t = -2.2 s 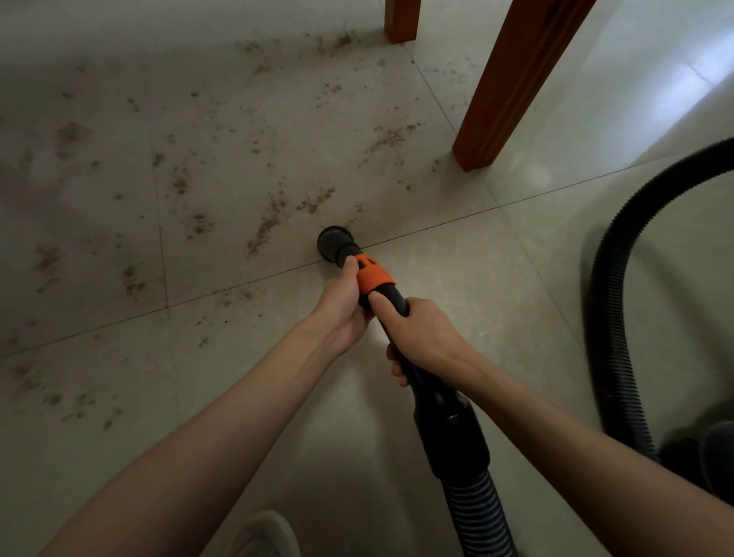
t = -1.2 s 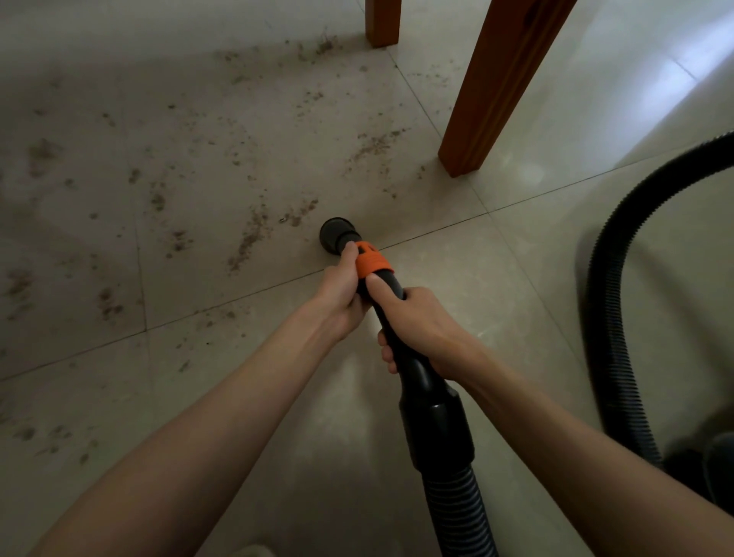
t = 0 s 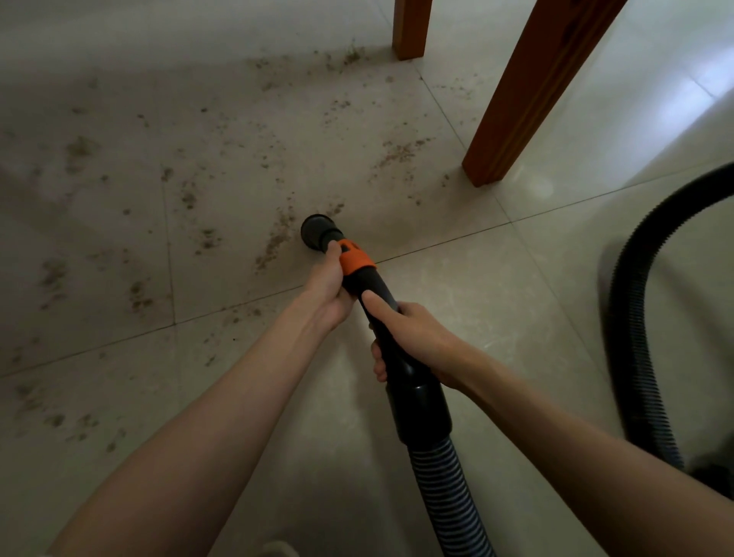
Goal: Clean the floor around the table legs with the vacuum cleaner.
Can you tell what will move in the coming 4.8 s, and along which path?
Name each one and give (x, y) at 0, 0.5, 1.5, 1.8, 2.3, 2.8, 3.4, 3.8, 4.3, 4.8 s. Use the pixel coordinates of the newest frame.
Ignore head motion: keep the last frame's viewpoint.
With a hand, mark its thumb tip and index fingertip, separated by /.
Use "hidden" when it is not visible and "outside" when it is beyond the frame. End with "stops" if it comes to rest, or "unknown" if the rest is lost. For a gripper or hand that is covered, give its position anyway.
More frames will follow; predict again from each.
black vacuum hose with orange-collared handle and round nozzle: (390, 335) (394, 311) (439, 308) (455, 306) (443, 287) (466, 276) (469, 267) (416, 272) (404, 255) (416, 241)
left hand: (338, 242)/(352, 259) (357, 219)/(373, 242) (424, 212)/(438, 227) (441, 210)/(457, 235) (423, 195)/(430, 221) (458, 186)/(469, 206) (466, 177)/(472, 204) (394, 187)/(399, 208) (395, 172)/(397, 191) (413, 162)/(427, 184)
right hand: (357, 294)/(365, 325) (369, 264)/(376, 294) (426, 256)/(427, 286) (444, 256)/(442, 285) (431, 235)/(429, 269) (464, 224)/(455, 255) (467, 217)/(455, 248) (402, 223)/(404, 257) (390, 207)/(389, 238) (408, 196)/(403, 225)

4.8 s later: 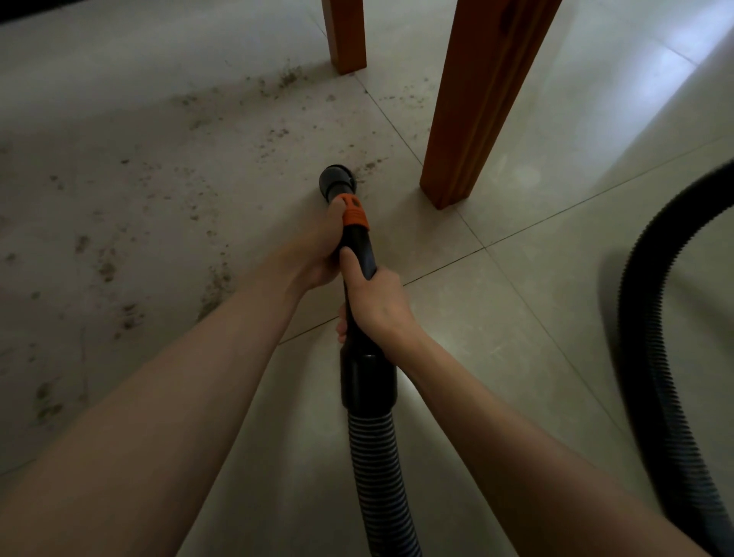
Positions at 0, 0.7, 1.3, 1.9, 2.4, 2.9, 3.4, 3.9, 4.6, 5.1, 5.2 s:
black vacuum hose with orange-collared handle and round nozzle: (362, 299) (380, 325) (382, 276) (391, 269) (383, 357) (461, 384) (494, 389) (419, 402) (333, 384) (310, 389) (301, 396)
left hand: (347, 200)/(370, 223) (368, 215)/(381, 241) (371, 173)/(380, 202) (381, 169)/(387, 194) (372, 241)/(391, 264) (472, 258)/(476, 290) (520, 265)/(513, 300) (409, 279)/(421, 309) (293, 299)/(311, 311) (267, 301)/(295, 314) (262, 308)/(290, 322)
right hand: (338, 249)/(343, 281) (361, 268)/(355, 311) (366, 220)/(367, 258) (377, 217)/(378, 254) (369, 304)/(359, 350) (465, 319)/(434, 363) (506, 325)/(468, 374) (408, 343)/(394, 401) (278, 348)/(276, 407) (247, 362)/(262, 396) (241, 370)/(255, 403)

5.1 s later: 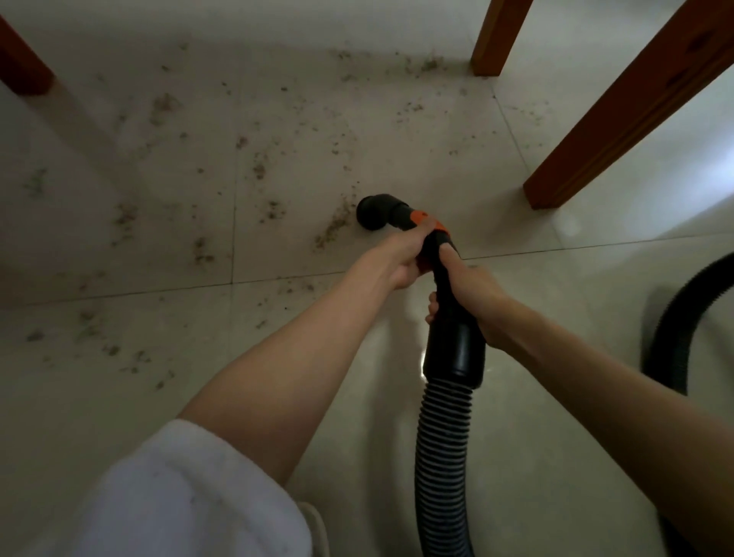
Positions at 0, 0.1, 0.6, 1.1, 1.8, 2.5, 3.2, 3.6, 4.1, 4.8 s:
black vacuum hose with orange-collared handle and round nozzle: (448, 287) (441, 290) (434, 283) (450, 276) (437, 263) (447, 261) (467, 278) (468, 291) (467, 314) (481, 341)
left hand: (434, 220)/(436, 239) (429, 223)/(431, 243) (421, 215)/(425, 234) (444, 208)/(448, 228) (424, 200)/(431, 220) (425, 200)/(427, 220) (435, 222)/(432, 234) (433, 236)/(431, 246) (428, 252)/(432, 261) (432, 285)/(433, 295)
right hand: (431, 249)/(423, 278) (425, 253)/(418, 280) (418, 244)/(414, 272) (444, 234)/(437, 260) (422, 228)/(419, 249) (426, 220)/(426, 246) (438, 237)/(440, 271) (438, 252)/(441, 285) (435, 273)/(434, 299) (444, 304)/(449, 337)

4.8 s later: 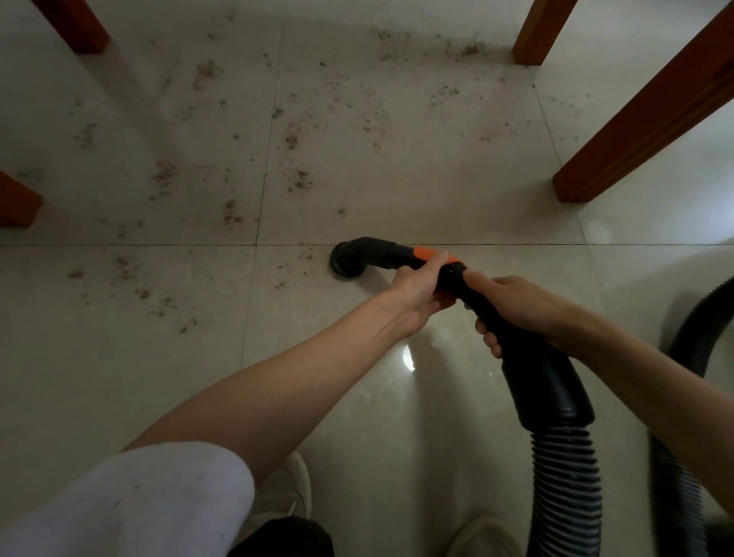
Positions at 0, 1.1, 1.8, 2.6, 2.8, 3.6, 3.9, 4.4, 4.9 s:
black vacuum hose with orange-collared handle and round nozzle: (491, 316) (527, 350) (490, 358) (467, 361) (433, 351) (390, 335) (404, 329) (445, 346) (420, 327)
left hand: (448, 258)/(449, 271) (477, 292)/(480, 301) (431, 311)/(439, 317) (409, 301)/(424, 313) (383, 294)/(397, 307) (340, 267)/(352, 284) (353, 260)/(367, 277) (402, 267)/(413, 288) (383, 254)/(393, 273)
right hand: (459, 274)/(460, 308) (485, 308)/(499, 344) (442, 326)/(454, 361) (415, 313)/(428, 351) (386, 306)/(396, 340) (347, 289)/(359, 317) (361, 281)/(374, 310) (408, 293)/(417, 320) (389, 277)/(396, 305)

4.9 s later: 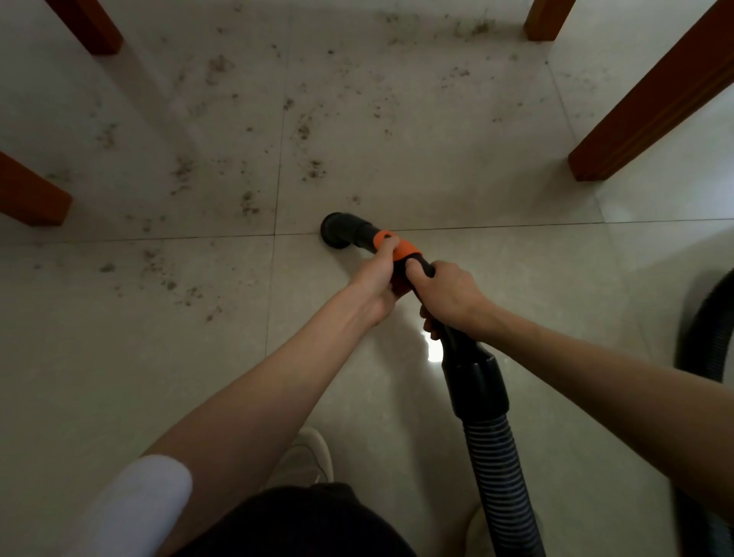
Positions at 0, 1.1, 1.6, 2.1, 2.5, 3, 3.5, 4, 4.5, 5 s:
black vacuum hose with orange-collared handle and round nozzle: (438, 308) (442, 250) (438, 258) (436, 216) (441, 202) (424, 207) (413, 217) (396, 204) (400, 212) (403, 236)
left hand: (400, 238)/(410, 256) (412, 184)/(423, 202) (407, 189)/(417, 206) (416, 147)/(421, 174) (438, 136)/(437, 164) (395, 149)/(408, 171) (384, 160)/(394, 179) (370, 147)/(382, 163) (366, 158)/(377, 170) (365, 183)/(377, 196)
right hand: (407, 260)/(414, 287) (417, 204)/(419, 235) (414, 217)/(415, 253) (416, 172)/(413, 206) (434, 159)/(424, 187) (402, 161)/(402, 195) (390, 174)/(392, 210) (373, 161)/(376, 196) (370, 168)/(377, 204) (371, 195)/(383, 231)

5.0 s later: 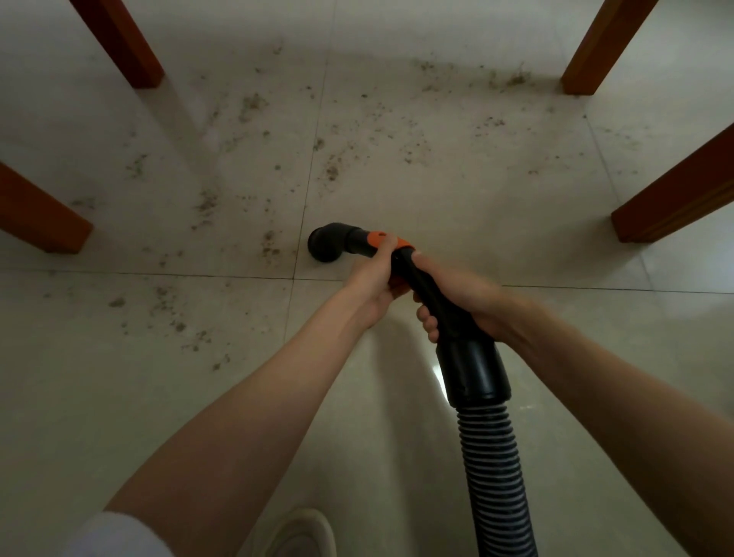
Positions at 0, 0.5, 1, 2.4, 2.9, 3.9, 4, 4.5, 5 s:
black vacuum hose with orange-collared handle and round nozzle: (437, 301) (440, 323) (420, 360) (377, 419) (349, 420) (316, 413) (309, 404) (282, 389) (265, 374)
left hand: (396, 237)/(409, 252) (399, 257)/(406, 274) (376, 282)/(388, 306) (313, 343)/(327, 359) (282, 350)/(298, 362) (247, 342)/(268, 356) (242, 333)/(263, 347) (212, 325)/(232, 339) (193, 315)/(213, 327)
right hand: (406, 256)/(417, 297) (406, 279)/(419, 324) (386, 317)/(387, 349) (309, 361)/(326, 410) (278, 368)/(301, 414) (245, 361)/(271, 402) (242, 353)/(266, 393) (213, 342)/(242, 382) (193, 331)/(223, 370)

